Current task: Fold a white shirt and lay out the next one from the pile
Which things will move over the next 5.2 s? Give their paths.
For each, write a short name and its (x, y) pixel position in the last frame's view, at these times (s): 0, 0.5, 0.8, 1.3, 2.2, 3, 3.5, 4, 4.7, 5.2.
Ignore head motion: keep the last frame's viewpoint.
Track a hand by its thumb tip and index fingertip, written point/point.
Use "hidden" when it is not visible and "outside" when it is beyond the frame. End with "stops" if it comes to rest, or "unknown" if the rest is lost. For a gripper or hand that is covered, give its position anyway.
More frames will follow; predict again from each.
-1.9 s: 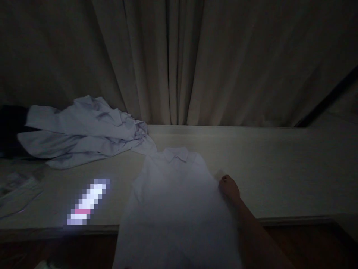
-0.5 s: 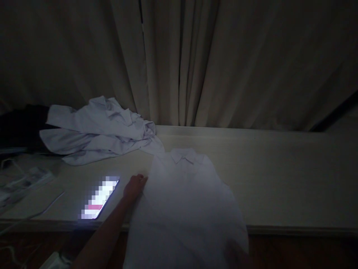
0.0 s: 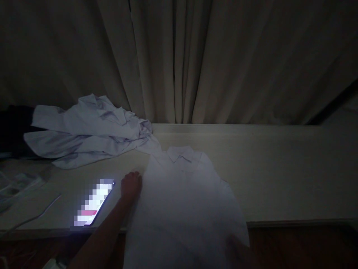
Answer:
white collared shirt: (185, 210) (185, 206) (184, 213) (185, 213) (185, 234) (186, 247) stops
left hand: (141, 178)/(141, 177) (157, 183)/(152, 173) (159, 191)/(156, 180) (160, 196)/(156, 185) (159, 195)/(155, 185) (172, 195)/(164, 184) stops

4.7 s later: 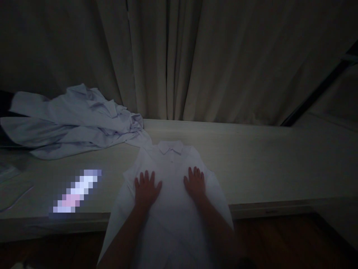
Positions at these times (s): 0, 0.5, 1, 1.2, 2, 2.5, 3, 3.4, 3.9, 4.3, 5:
right hand: (185, 177)/(190, 168) (185, 177)/(190, 166) (186, 177)/(191, 166) (186, 178)/(190, 167) (193, 199)/(192, 197) (213, 212)/(207, 221) (206, 210)/(200, 219) (205, 209)/(199, 219) (203, 204)/(199, 214) (201, 206)/(198, 215) (202, 213)/(201, 223)

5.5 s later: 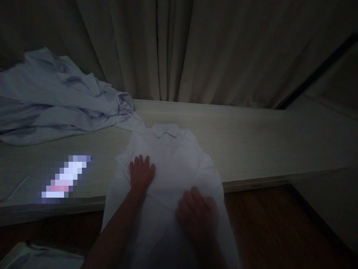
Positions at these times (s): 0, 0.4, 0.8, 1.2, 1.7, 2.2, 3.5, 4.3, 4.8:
left hand: (152, 165)/(147, 157) (153, 165)/(148, 157) (153, 165)/(148, 157) (153, 165)/(148, 157) (153, 165)/(148, 157) (153, 165)/(147, 156) (156, 166)/(154, 153) (155, 166)/(154, 154) unknown
right hand: (203, 197)/(200, 205) (196, 197)/(199, 207) (204, 199)/(200, 206) (204, 198)/(201, 209) (199, 193)/(196, 209) (172, 183)/(176, 165) unknown

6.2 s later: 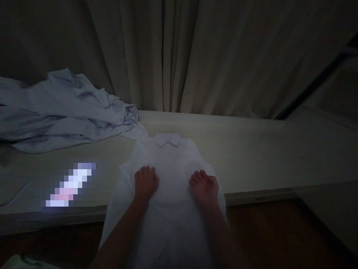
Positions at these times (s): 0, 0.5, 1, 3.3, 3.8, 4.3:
white collared shirt: (167, 200) (167, 200) (167, 200) hidden (170, 217) (169, 220)
left hand: (155, 175)/(154, 169) (155, 175)/(153, 175) (146, 184)/(146, 176) unknown
right hand: (207, 175)/(204, 178) (214, 180)/(199, 170) (209, 178)/(198, 169) unknown

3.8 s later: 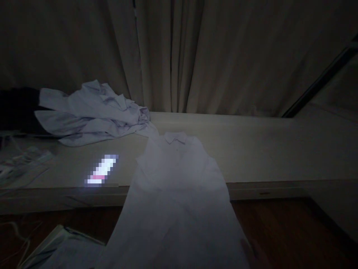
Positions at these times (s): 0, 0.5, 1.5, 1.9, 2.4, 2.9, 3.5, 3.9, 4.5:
right hand: (242, 235)/(243, 232) (239, 238)/(237, 230) (221, 228)/(222, 219) (206, 223)/(205, 216) (204, 217)/(200, 217) (203, 212)/(203, 217) (204, 212)/(202, 214) stops

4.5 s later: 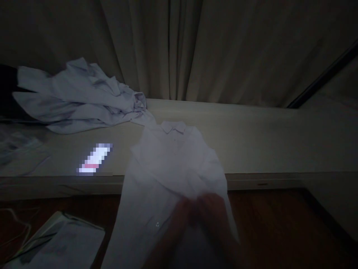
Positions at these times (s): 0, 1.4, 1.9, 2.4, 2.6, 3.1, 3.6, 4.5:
left hand: (197, 202)/(196, 210) (198, 210)/(194, 212) (197, 207)/(195, 211) (192, 202)/(193, 208) (194, 203)/(194, 209) (200, 210)/(197, 216) (199, 206)/(198, 210) (197, 207)/(195, 210)
right hand: (200, 203)/(199, 205) (201, 207)/(199, 210) (200, 207)/(198, 210) (209, 202)/(208, 194) (209, 202)/(209, 192) (212, 198)/(209, 193) (208, 195)/(207, 192) (202, 199)/(201, 206)

